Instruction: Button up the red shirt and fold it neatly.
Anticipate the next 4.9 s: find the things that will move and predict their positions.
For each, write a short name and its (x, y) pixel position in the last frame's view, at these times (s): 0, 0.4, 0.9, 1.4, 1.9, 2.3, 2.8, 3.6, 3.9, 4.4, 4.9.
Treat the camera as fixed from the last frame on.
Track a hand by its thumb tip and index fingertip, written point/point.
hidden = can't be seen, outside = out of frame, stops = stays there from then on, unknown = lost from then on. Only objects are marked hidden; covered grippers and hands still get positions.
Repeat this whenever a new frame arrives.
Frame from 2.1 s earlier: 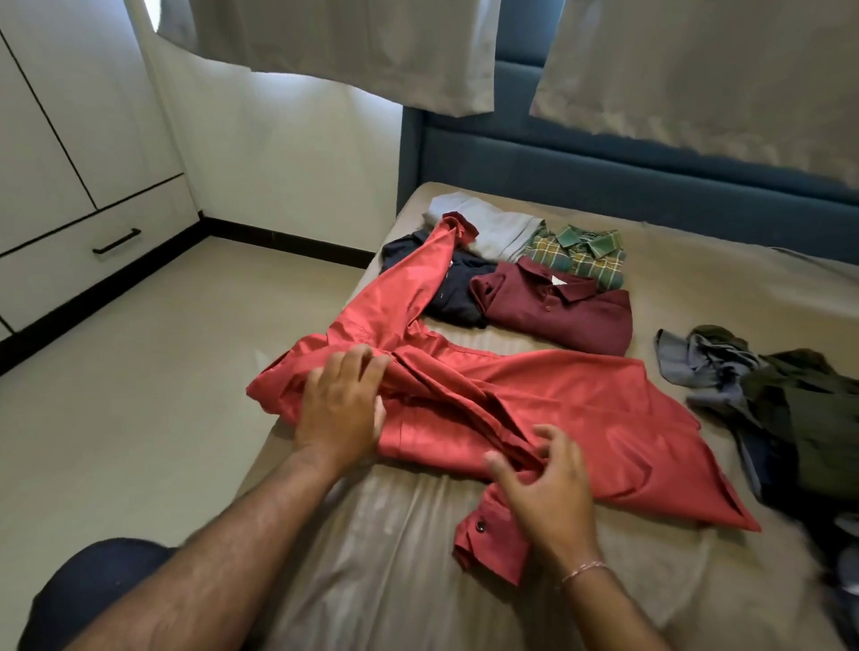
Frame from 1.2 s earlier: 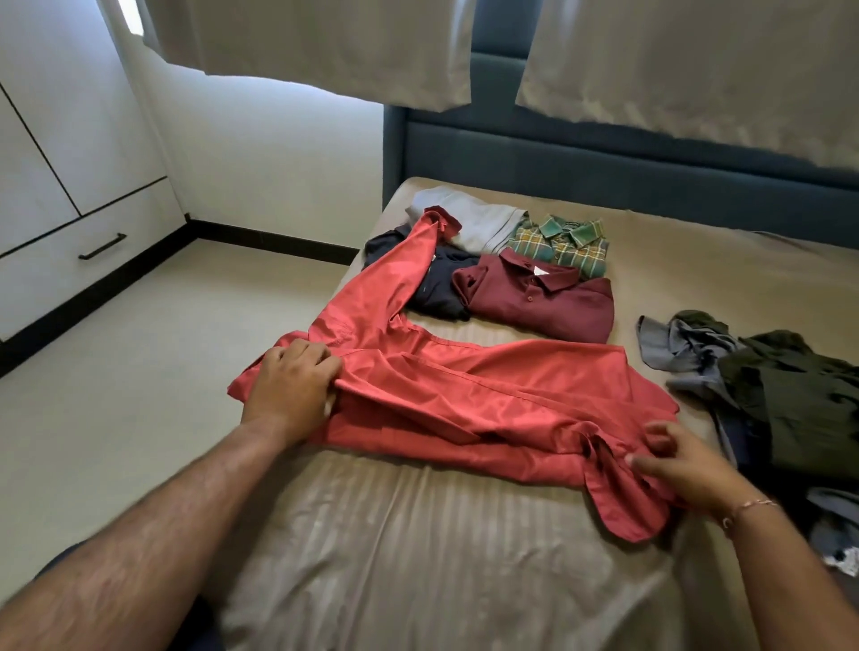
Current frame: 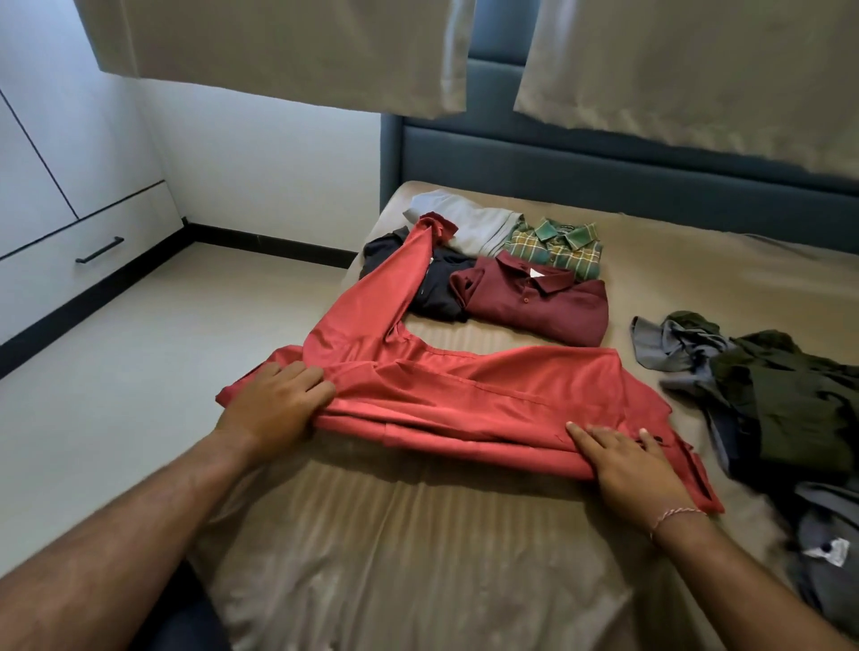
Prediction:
red button-up shirt: (459, 405) (447, 443) (450, 445) (450, 445) (451, 445) (455, 455) (450, 457) (456, 453) (465, 459) (476, 440) (474, 445)
left hand: (308, 414)/(318, 406) (302, 503)/(288, 481) (291, 452)/(296, 443) (297, 414)/(304, 397) (324, 424)/(315, 423) (320, 426)/(314, 438) (320, 436)/(289, 439) (401, 365)/(424, 352) (396, 350)/(397, 354) (372, 319)/(371, 320) (353, 363)/(339, 352)
right hand: (604, 453)/(572, 420) (604, 523)/(582, 468) (601, 513)/(586, 472) (610, 454)/(612, 434) (613, 480)/(611, 469) (632, 493)/(648, 501) (618, 491)/(616, 471) (604, 379)/(629, 373) (606, 389)/(610, 384) (653, 380)/(657, 384) (689, 418)/(700, 398)

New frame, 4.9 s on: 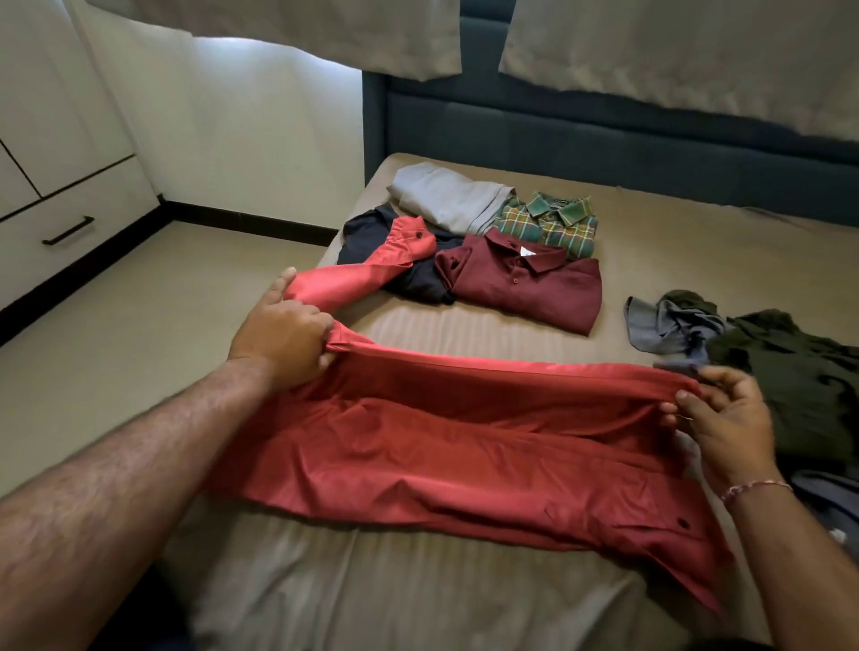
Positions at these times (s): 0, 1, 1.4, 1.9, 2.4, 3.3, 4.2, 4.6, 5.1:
red button-up shirt: (456, 436) (449, 457) (442, 463) (438, 462) (434, 474) (434, 467) (441, 463) (423, 460) (426, 458)
left hand: (327, 351)/(312, 339) (442, 455)/(432, 400) (391, 447)/(375, 400) (322, 341)/(308, 334) (377, 369)/(365, 369) (363, 392)/(356, 397) (366, 392)/(367, 368) (514, 495)/(530, 438) (537, 506)/(534, 440)
right hand: (682, 404)/(695, 384) (491, 455)/(502, 413) (524, 445)/(550, 418) (467, 463)/(481, 409) (445, 429)/(464, 368) (567, 515)/(568, 483) (655, 443)/(658, 451) (586, 511)/(577, 456) (653, 476)/(685, 464)

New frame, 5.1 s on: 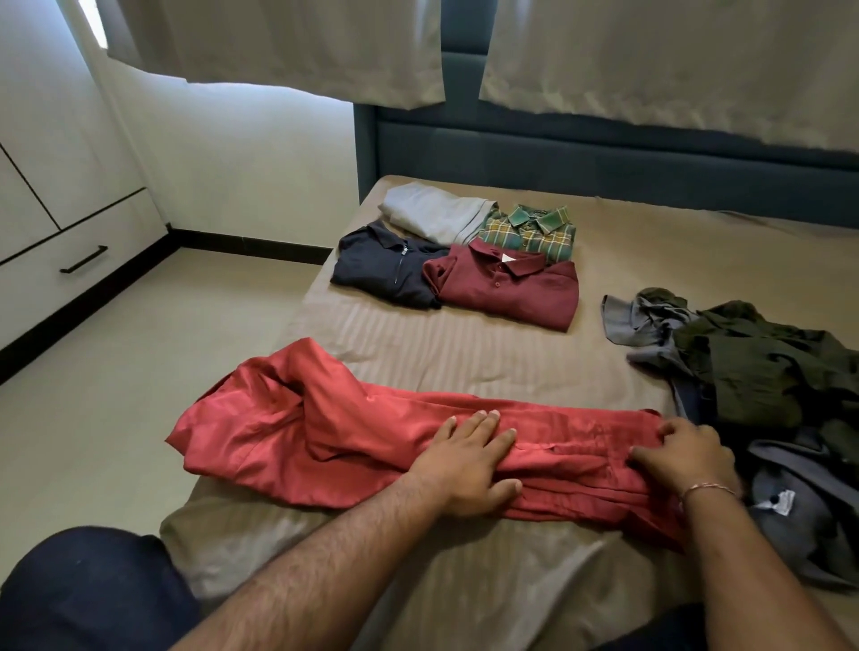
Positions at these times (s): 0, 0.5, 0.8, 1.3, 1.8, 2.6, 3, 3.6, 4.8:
red button-up shirt: (416, 446) (420, 444) (419, 441) (387, 436) (386, 436) (382, 434) (390, 439) (313, 431) (342, 403)
left hand: (516, 480)/(513, 424) (586, 495)/(570, 434) (579, 481)/(577, 443) (473, 398)/(458, 377) (528, 465)/(514, 410) (438, 394)/(435, 380) (334, 365)/(318, 341) (286, 397)/(277, 390) (328, 397)/(316, 381)
right hand: (624, 452)/(654, 441) (621, 461)/(630, 454) (596, 424)/(597, 406) (572, 433)/(578, 432) (540, 445)/(539, 435) (483, 408)/(490, 390) (489, 438)/(495, 435) (305, 406)/(333, 365) (396, 400)/(429, 400)

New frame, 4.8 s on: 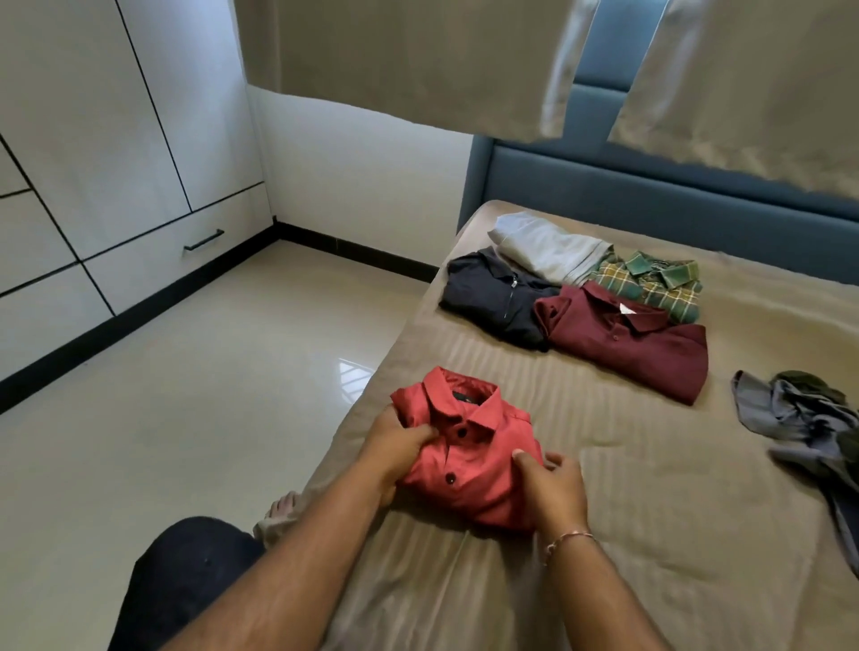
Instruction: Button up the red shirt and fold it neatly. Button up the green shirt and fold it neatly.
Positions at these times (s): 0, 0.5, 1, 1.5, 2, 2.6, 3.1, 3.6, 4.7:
red button-up shirt: (470, 450) (459, 333) (462, 335) (496, 358) stops
olive green shirt: (832, 409) (832, 409) (832, 409) (832, 409) outside outside outside outside (712, 470)
left hand: (442, 433)/(426, 411) (413, 314)/(391, 302) (442, 365)/(434, 320) (695, 484)/(690, 418) (855, 522)/outside outside (734, 335)/(752, 365) (595, 249)/(592, 246) (471, 350)/(500, 320)
right hand: (508, 449)/(538, 454) (521, 364)/(535, 351) (476, 362)/(499, 337) (730, 493)/(778, 460) outside (847, 495)/(843, 469) (715, 436)/(811, 415) (668, 331)/(666, 342) (519, 373)/(502, 352)

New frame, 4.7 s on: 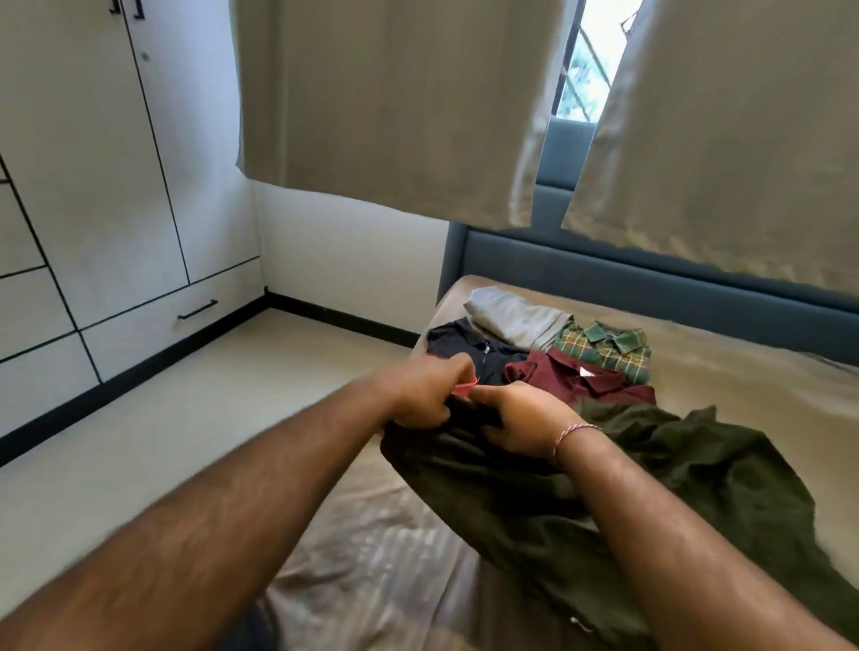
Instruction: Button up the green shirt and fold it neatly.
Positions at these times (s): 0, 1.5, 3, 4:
olive green shirt: (638, 503) (580, 322) (476, 476) (472, 476)
left hand: (444, 408)/(468, 382) outside (512, 543)/(509, 536) (504, 540)/(503, 541)
right hand: (485, 428)/(471, 410) outside (523, 551)/(529, 548) (523, 547)/(533, 545)

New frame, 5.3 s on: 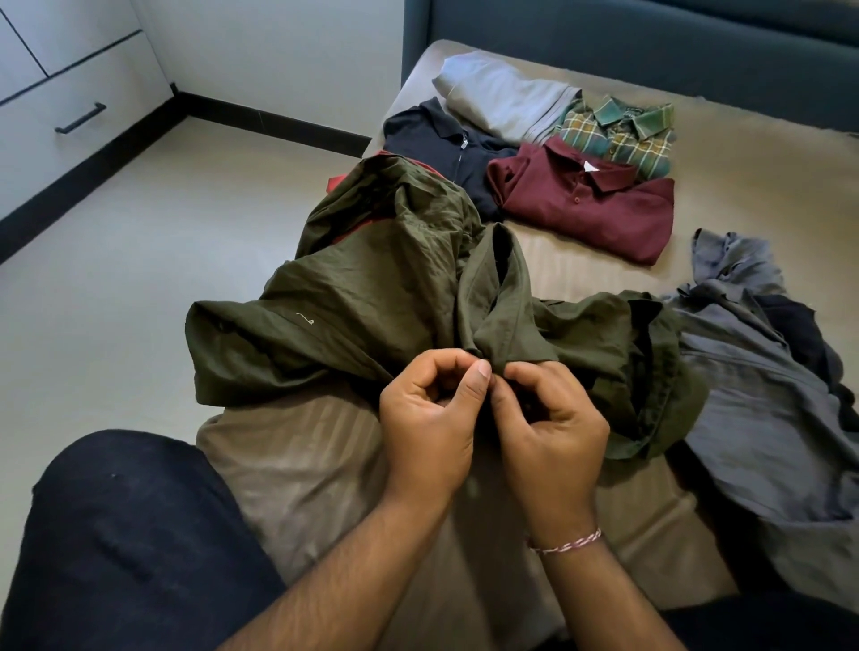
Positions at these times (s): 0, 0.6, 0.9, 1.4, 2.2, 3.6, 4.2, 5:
olive green shirt: (436, 306) (429, 308) (430, 306) (430, 308) (432, 309) (441, 320) (578, 248) hidden
left hand: (479, 369)/(478, 368) (466, 363)/(469, 361) (473, 362)/(473, 359) (476, 368)/(476, 369) (487, 378)/(480, 387) (438, 344)/(439, 335) outside unknown
right hand: (495, 378)/(500, 374) (497, 382)/(488, 358) (497, 389)/(488, 355) (495, 380)/(485, 360) (501, 381)/(496, 376) (517, 367)/(519, 376) outside unknown

